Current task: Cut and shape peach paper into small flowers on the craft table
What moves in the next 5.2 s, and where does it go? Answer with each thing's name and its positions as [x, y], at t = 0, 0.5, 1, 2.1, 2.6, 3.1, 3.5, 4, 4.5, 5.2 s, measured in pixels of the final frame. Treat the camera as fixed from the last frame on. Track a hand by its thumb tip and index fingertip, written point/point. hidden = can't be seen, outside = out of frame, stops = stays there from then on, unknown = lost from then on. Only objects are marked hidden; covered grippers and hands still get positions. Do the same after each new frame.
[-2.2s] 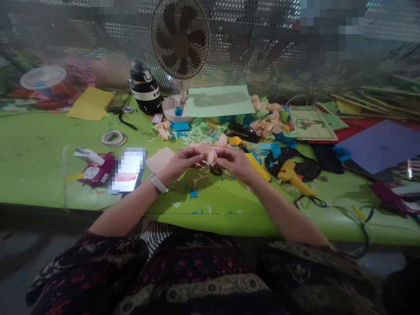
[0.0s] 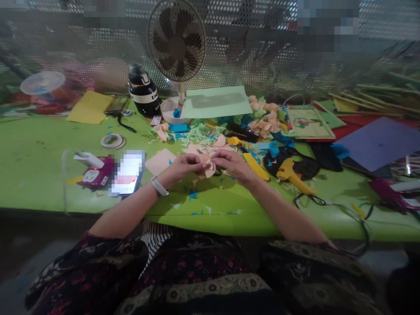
peach paper flower: [209, 166] [208, 162] [208, 154] [207, 157] [207, 156] [207, 156] [208, 156] [206, 157] [204, 158] [202, 155]
left hand: [211, 166]/[203, 170] [207, 159]/[203, 165] [207, 161]/[206, 150] [203, 159]/[205, 153] [203, 159]/[205, 153] [203, 159]/[205, 153] [203, 159]/[205, 153] [205, 159]/[207, 152] [206, 158]/[207, 152] [204, 157]/[203, 147]
right hand: [210, 160]/[211, 163] [210, 155]/[212, 161] [211, 157]/[213, 162] [212, 158]/[211, 159] [212, 158]/[212, 161] [211, 160]/[211, 159] [211, 160]/[211, 160] [212, 158]/[210, 154] [212, 158]/[205, 155] [209, 160]/[202, 154]

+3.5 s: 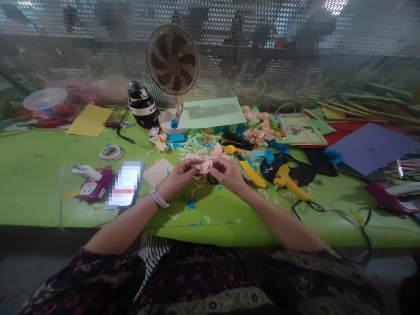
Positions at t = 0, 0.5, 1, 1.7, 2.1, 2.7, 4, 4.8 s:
left hand: [200, 169]/[202, 162] [202, 168]/[204, 161] [203, 167]/[204, 161] [201, 166]/[200, 156] [200, 167]/[203, 163] [200, 168]/[203, 166] [196, 161]/[199, 158] [199, 169]/[202, 162]
right hand: [208, 169]/[208, 169] [209, 167]/[207, 163] [209, 167]/[203, 164] [206, 169]/[199, 163] [207, 168]/[202, 165] [207, 168]/[203, 167] [211, 165]/[208, 164] [208, 168]/[204, 165]

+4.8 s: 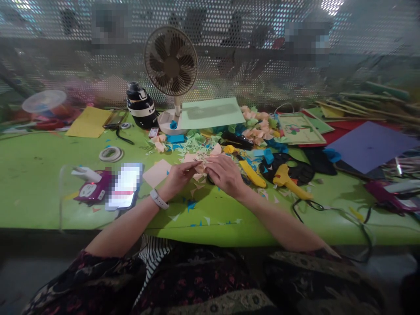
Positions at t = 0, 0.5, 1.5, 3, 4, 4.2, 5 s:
left hand: [198, 169]/[202, 163] [198, 162]/[199, 159] [198, 164]/[201, 160] [194, 171]/[202, 168] [199, 185]/[210, 166] [201, 182]/[209, 163] [201, 173]/[203, 164]
right hand: [207, 168]/[203, 165] [213, 161]/[212, 158] [212, 163]/[211, 162] [205, 170]/[204, 169] [206, 166]/[207, 168] stops

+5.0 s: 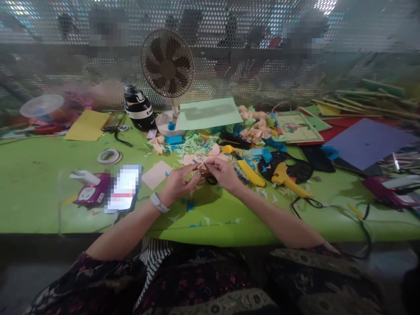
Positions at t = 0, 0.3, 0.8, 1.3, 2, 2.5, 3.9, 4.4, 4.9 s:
left hand: [199, 174]/[202, 165] [197, 173]/[200, 167] [197, 170]/[201, 159] [196, 167]/[196, 171] [195, 166]/[196, 156] [194, 163]/[195, 156] [196, 165]/[197, 158] [194, 168]/[201, 161] [195, 171]/[202, 166]
right hand: [204, 165]/[203, 167] [202, 166]/[202, 169] [203, 165]/[204, 166] [206, 165]/[205, 162] [210, 160]/[210, 159] [208, 162]/[213, 163] [208, 163]/[208, 163] [209, 166]/[204, 163] [207, 169]/[200, 167]

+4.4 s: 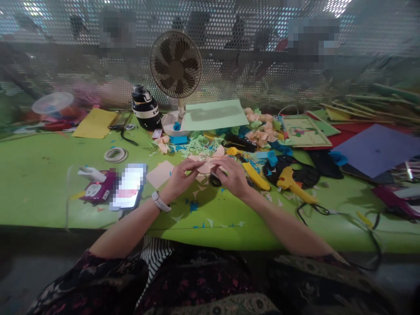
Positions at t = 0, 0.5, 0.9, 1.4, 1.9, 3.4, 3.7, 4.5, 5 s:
left hand: [199, 169]/[206, 162] [199, 172]/[207, 167] [201, 172]/[204, 170] [203, 174]/[210, 164] [205, 185]/[208, 163] [202, 172]/[206, 169] [201, 173]/[203, 177] [205, 174]/[205, 176] [202, 175]/[205, 169]

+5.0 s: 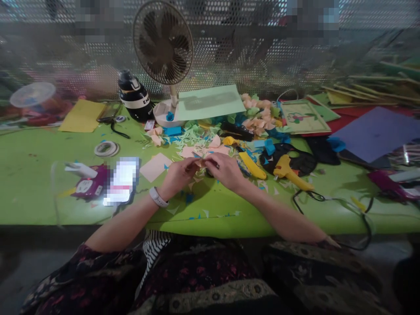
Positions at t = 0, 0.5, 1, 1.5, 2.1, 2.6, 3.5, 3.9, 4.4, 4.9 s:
peach paper flower: [201, 162] [195, 154] [195, 154] [200, 156] [200, 154] [198, 156] [199, 155] [203, 152] [207, 154] [202, 172]
left hand: [197, 166]/[200, 160] [197, 158]/[194, 161] [199, 159]/[195, 163] [202, 164]/[198, 157] [199, 162]/[198, 160] [198, 161]/[198, 157] [197, 161]/[197, 157] [202, 165]/[200, 151] [184, 147]/[185, 142] [173, 159]/[175, 155]
right hand: [206, 161]/[203, 162] [214, 149]/[211, 148] [205, 161]/[202, 155] [207, 159]/[204, 159] [209, 158]/[204, 147] [205, 170]/[196, 147] [204, 167]/[196, 146] [210, 155]/[206, 154] [215, 155]/[213, 156] [210, 171]/[207, 172]

